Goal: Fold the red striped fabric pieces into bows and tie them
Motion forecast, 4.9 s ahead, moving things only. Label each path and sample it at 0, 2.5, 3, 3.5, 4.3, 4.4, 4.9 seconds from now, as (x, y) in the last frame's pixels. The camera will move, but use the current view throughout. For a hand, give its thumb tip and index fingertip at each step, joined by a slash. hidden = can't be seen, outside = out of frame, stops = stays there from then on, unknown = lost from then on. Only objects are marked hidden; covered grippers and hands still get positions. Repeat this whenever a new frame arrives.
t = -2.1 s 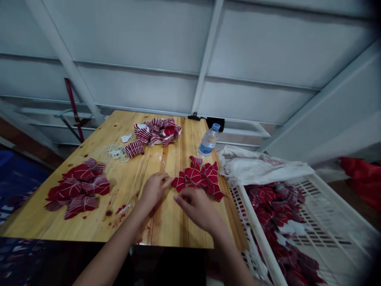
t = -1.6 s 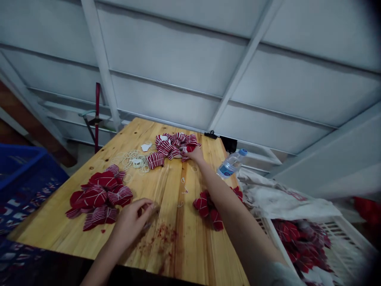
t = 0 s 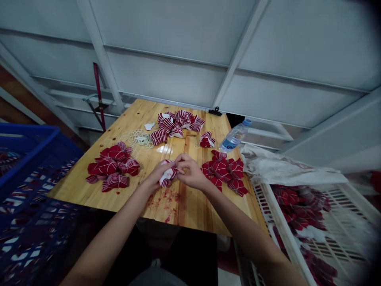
stack of red and white fabric pieces: (168, 175) (170, 144) (174, 145) (168, 148) (162, 158) (162, 159) (157, 166)
right hand: (175, 173)/(185, 174) (180, 160)/(181, 163) (189, 157)/(189, 161) (174, 147)/(174, 139) (169, 157)/(167, 149) (170, 158)/(167, 154) (170, 148)/(168, 152)

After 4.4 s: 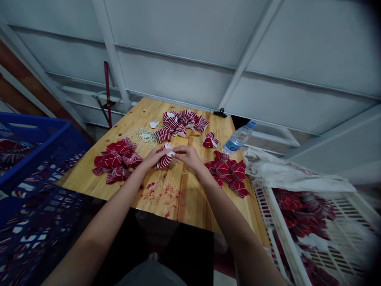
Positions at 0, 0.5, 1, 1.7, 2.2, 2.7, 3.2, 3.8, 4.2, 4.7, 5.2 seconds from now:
stack of red and white fabric pieces: (165, 156) (160, 163) (154, 170) (156, 169) (154, 167) (155, 168) (161, 166) (156, 166) (158, 165) (160, 165) (157, 165)
small bunch of red fabric pieces: hidden hidden hidden (184, 159) (181, 156) (179, 153) (177, 150) (178, 152) (179, 153) stops
left hand: (170, 150)/(170, 149) (161, 156)/(160, 158) (155, 161)/(155, 159) (154, 161)/(156, 160) (152, 157)/(154, 156) (153, 158)/(155, 159) (159, 161)/(159, 157) (156, 156)/(157, 159) (156, 156)/(157, 160) (160, 157)/(161, 160) (155, 157)/(157, 155)
right hand: (173, 156)/(171, 152) (174, 146)/(171, 150) (159, 167)/(155, 157) (180, 155)/(178, 157) (165, 160)/(165, 160) (163, 154)/(163, 153) (176, 151)/(172, 152) (164, 164)/(161, 161) (164, 151)/(165, 153) (175, 149)/(176, 150) (163, 164)/(161, 160)

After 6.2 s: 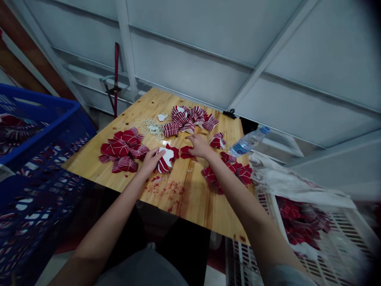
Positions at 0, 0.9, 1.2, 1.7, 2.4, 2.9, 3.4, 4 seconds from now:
left hand: (166, 151)/(166, 153) (165, 154)/(166, 151) (168, 155)/(168, 154) (164, 160)/(166, 154) (171, 159)/(170, 153) (163, 157)/(166, 151) (163, 157)/(164, 149) (167, 158)/(164, 150)
right hand: (186, 150)/(182, 142) (171, 154)/(171, 154) (188, 150)/(186, 146) (174, 140)/(173, 145) (188, 150)/(186, 149) (174, 144)/(171, 146) (173, 155)/(173, 153) (175, 161)/(171, 161)

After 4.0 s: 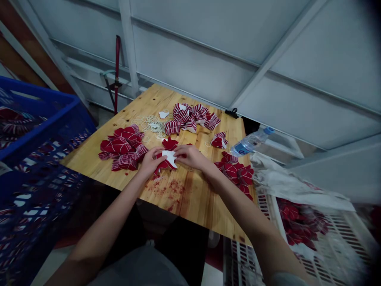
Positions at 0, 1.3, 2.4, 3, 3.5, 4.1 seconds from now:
stack of red and white fabric pieces: (167, 157) (170, 155) (167, 154) (165, 150) (169, 147) (171, 146)
left hand: (168, 157)/(165, 149) (173, 158)/(169, 147) (163, 154)/(163, 147) (163, 155)/(159, 148) (169, 155)/(167, 150) (166, 149)/(164, 145)
right hand: (176, 160)/(173, 160) (177, 157)/(180, 154) (174, 159)/(174, 159) (168, 148)/(169, 144) (186, 148)/(183, 140) (186, 133)/(185, 130)

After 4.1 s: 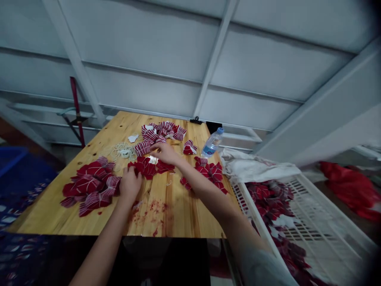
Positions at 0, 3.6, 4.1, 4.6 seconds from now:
clear plastic water bottle: (213, 143) (203, 177) (197, 183) (180, 186)
right hand: (152, 152)/(150, 150) (239, 186)/(233, 166) unknown

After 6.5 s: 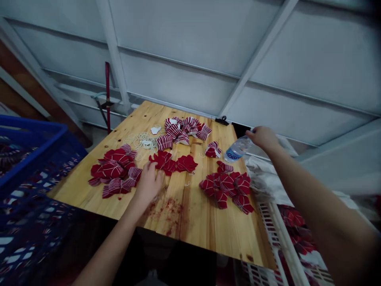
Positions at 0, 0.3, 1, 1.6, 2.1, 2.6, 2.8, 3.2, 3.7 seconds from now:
stack of red and white fabric pieces: (164, 163) (164, 161) (165, 163) (165, 163) (163, 163) (162, 164) (161, 164) (162, 159) (179, 160)
left hand: (161, 171)/(162, 164) (162, 165)/(154, 154) (169, 171)/(165, 160) (168, 172)/(164, 163) (166, 172)/(165, 167) (161, 172)/(161, 170) (161, 171)/(158, 168) (160, 172)/(156, 168) (173, 169)/(172, 165)

